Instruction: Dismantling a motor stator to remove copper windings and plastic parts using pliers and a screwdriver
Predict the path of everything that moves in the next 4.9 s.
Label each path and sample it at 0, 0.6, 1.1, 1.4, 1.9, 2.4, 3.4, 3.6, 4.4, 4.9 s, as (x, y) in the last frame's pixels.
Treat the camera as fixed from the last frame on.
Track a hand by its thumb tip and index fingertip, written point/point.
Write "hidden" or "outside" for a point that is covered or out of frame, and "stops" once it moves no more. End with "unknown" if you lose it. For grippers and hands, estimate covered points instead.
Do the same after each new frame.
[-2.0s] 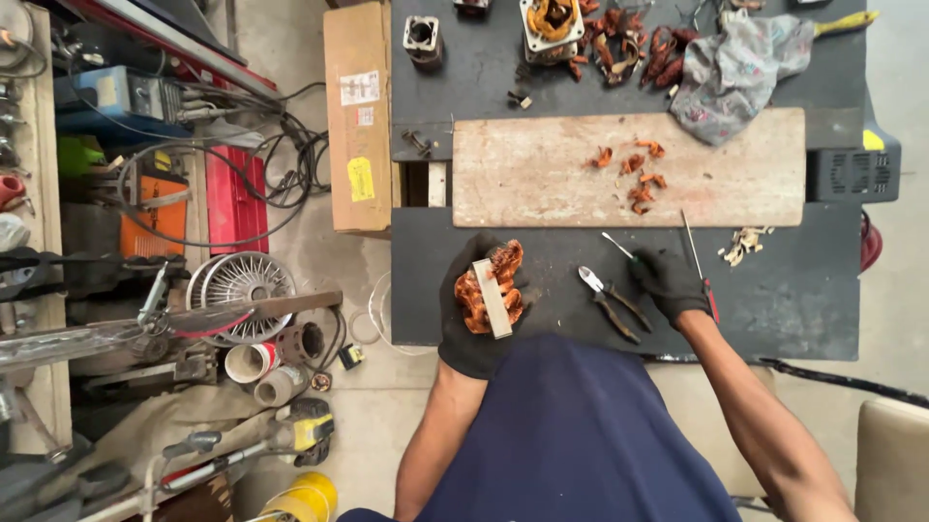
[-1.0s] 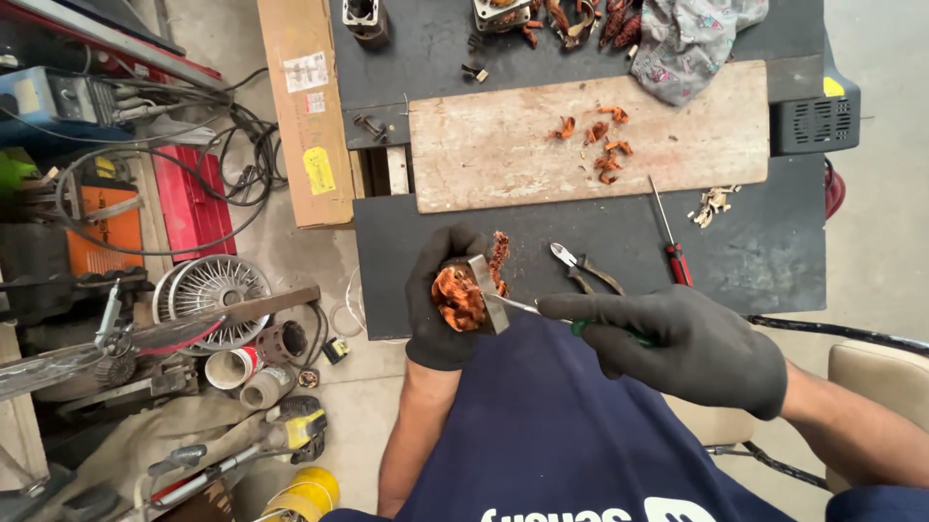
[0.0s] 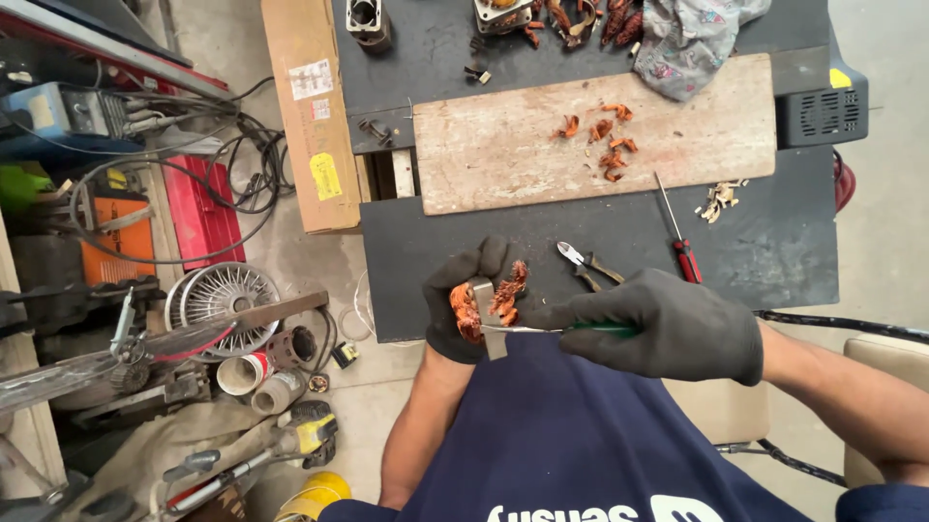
motor stator with copper windings: (486, 309) (503, 360) (495, 364) (493, 352) (483, 275) (472, 267) (454, 285) (458, 295) (476, 307) (478, 288)
green-handled screwdriver: (569, 329) (577, 359) (589, 298) (595, 271) (602, 235) (613, 237) (631, 253) stops
cutting pliers with dark and yellow handles: (586, 267) (586, 267) (586, 267) (586, 267) (586, 267) (586, 267) (577, 298) (560, 343) (556, 338) (546, 327)
left hand: (472, 264)/(485, 276) (499, 345)/(510, 340) (512, 336)/(531, 336) (502, 309)/(524, 323) (465, 243)/(470, 235) (439, 240)/(440, 238) (413, 279)/(423, 274) (417, 299)/(425, 288) (458, 327)/(460, 320) (455, 303)/(461, 301)
right hand: (577, 344)/(547, 326) (577, 371)/(563, 365) (583, 375)/(574, 372) (576, 369)/(573, 364) (614, 255)/(607, 237) (619, 256)/(617, 231) (606, 354)/(568, 296) (603, 410)/(548, 351) (577, 397)/(548, 365) (560, 381)/(567, 373)

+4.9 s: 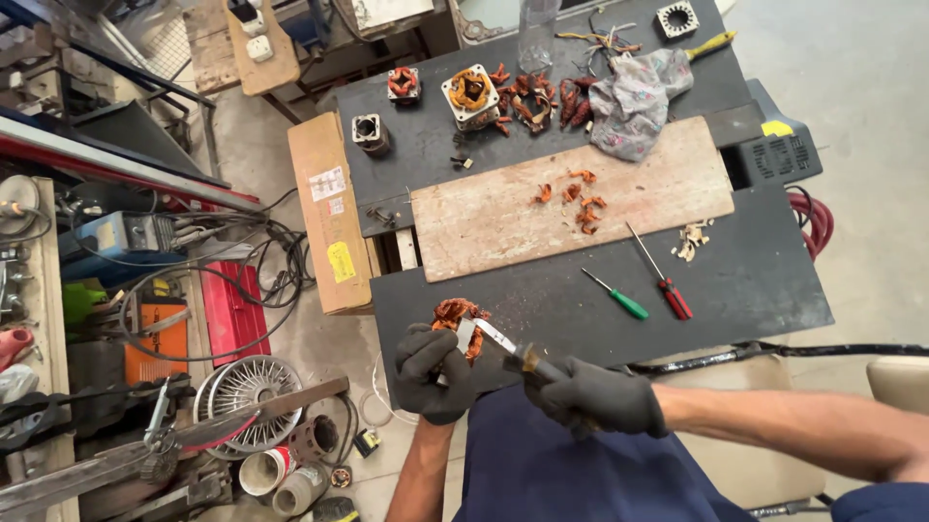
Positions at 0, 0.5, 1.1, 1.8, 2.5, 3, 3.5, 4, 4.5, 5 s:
motor stator with copper windings: (462, 328) (440, 306) (445, 321) (433, 314) (438, 273) (426, 267) (422, 264) (430, 272) (437, 250) (446, 242)
cutting pliers with dark and yellow handles: (533, 362) (519, 349) (578, 300) (565, 301) (513, 332) (508, 346) (499, 327) (508, 330) (515, 301) (509, 275)
clump of copper winding: hidden hidden hidden hidden hidden hidden hidden hidden (454, 288) (459, 267)
left hand: (444, 343)/(448, 340) (397, 301)/(410, 294) (412, 296)/(443, 281) (413, 301)/(439, 274) (399, 259)/(412, 235) (402, 240)/(426, 234) (400, 232)/(421, 228) (406, 241)/(426, 246) (408, 206)/(427, 202) (413, 213)/(422, 204)
right hand: (548, 408)/(554, 400) (537, 401)/(529, 393) (576, 331)/(583, 314) (567, 328)/(553, 313) (569, 367)/(509, 357) (569, 384)/(509, 375) (537, 367)/(510, 373) (556, 364)/(514, 368) (529, 328)/(521, 323) (526, 293)/(529, 289)

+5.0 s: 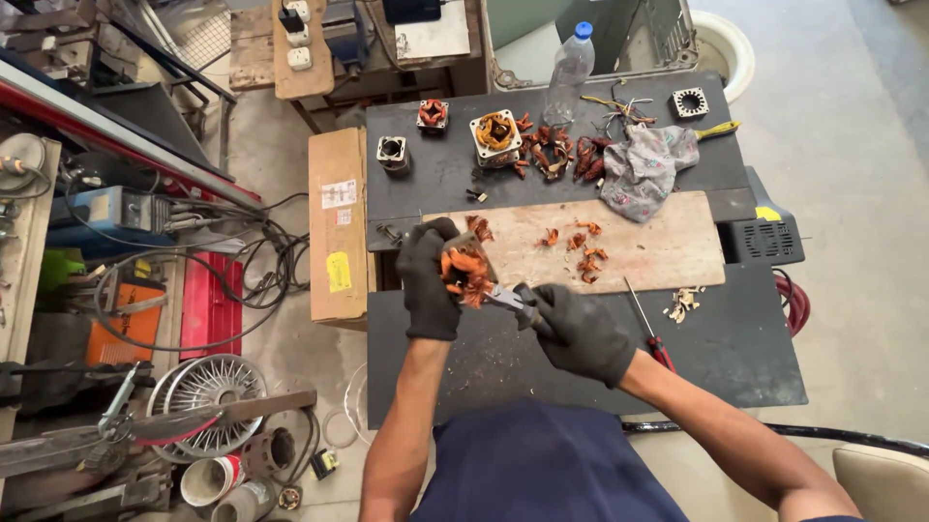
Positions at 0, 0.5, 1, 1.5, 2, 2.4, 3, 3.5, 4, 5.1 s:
motor stator with copper windings: (464, 267) (451, 278) (446, 329) (462, 349) (470, 351) (480, 336) (490, 309) (491, 303) (491, 302) (509, 349)
cutting pliers with dark and yellow handles: (523, 307) (543, 306) (586, 299) (526, 348) (526, 346) (530, 336) (537, 328) (544, 332) (534, 335) (556, 298)
clump of copper winding: (475, 293) (506, 288) (587, 275) stops
left hand: (439, 234)/(448, 228) (433, 242)/(438, 248) (429, 297)/(440, 286) (464, 304)/(491, 281) (485, 308)/(499, 279) (503, 297)/(510, 269) (472, 297)/(481, 269) (508, 320)/(490, 270) (510, 310)/(490, 274) (478, 310)/(534, 339)
right hand: (534, 327)/(538, 325) (552, 327)/(555, 326) (579, 320)/(576, 307) (557, 386)/(516, 349) (562, 377)/(523, 340) (548, 362)/(545, 356) (551, 366)/(533, 361) (564, 373)/(552, 362) (541, 377)/(532, 362) (578, 298)/(549, 292)

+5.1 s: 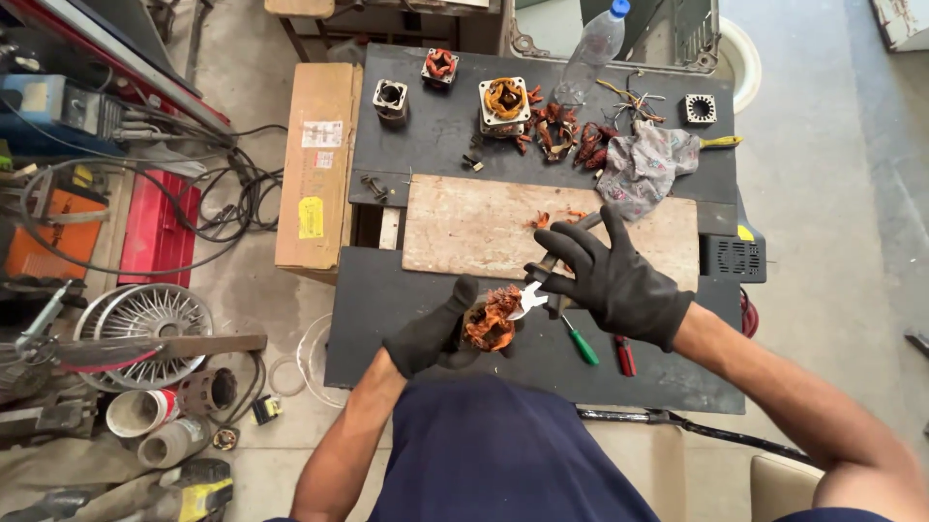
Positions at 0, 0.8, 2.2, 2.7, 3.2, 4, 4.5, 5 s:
motor stator with copper windings: (491, 323) (483, 300) (465, 285) (461, 289) (471, 294) (461, 306) (460, 319) (453, 311)
cutting pliers with dark and yellow handles: (547, 278) (530, 313) (548, 282) (554, 275) (537, 322) (536, 326) (542, 321) (550, 335)
clump of copper winding: (504, 299) (503, 273) (540, 222) (562, 210) stops
left hand: (466, 279)/(515, 317) (478, 272)/(480, 259) (456, 263)/(471, 268) (439, 265)/(455, 266) (469, 284)/(462, 266) (478, 301)/(458, 280) (483, 338)/(479, 323) (467, 294)/(477, 305)
right hand: (570, 282)/(542, 271) (532, 348)/(526, 338) (545, 321)/(536, 286) (560, 292)/(539, 281) (536, 347)/(539, 319) (531, 351)/(538, 329) (532, 329)/(536, 317) (471, 315)/(472, 292)

